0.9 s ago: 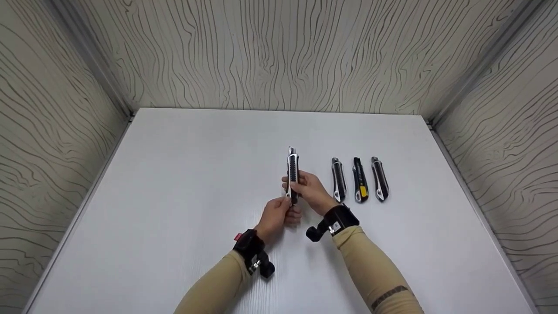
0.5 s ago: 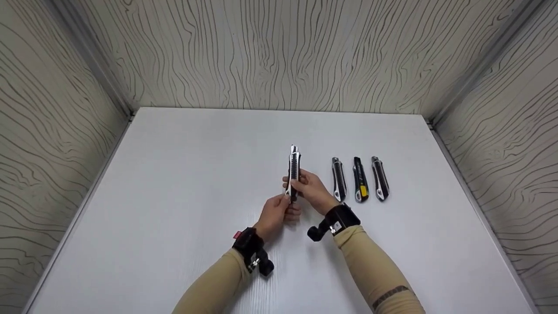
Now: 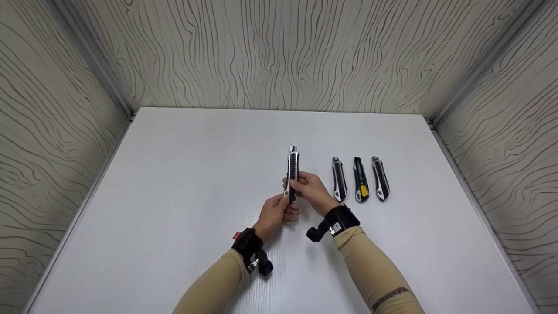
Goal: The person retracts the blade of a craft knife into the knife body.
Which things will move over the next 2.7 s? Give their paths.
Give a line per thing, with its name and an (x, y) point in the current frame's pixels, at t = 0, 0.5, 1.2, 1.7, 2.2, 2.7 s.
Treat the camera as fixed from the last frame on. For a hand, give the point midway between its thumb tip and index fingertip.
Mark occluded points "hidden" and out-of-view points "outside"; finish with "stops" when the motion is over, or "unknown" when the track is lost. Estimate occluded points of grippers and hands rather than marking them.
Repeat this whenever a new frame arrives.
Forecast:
silver and black craft knife: (293, 174) (293, 175) (296, 175) (309, 177) stops
left hand: (298, 206) (299, 207) (303, 208) (316, 209) (305, 206) (301, 207)
right hand: (295, 186) (295, 189) (301, 187) (316, 189) stops

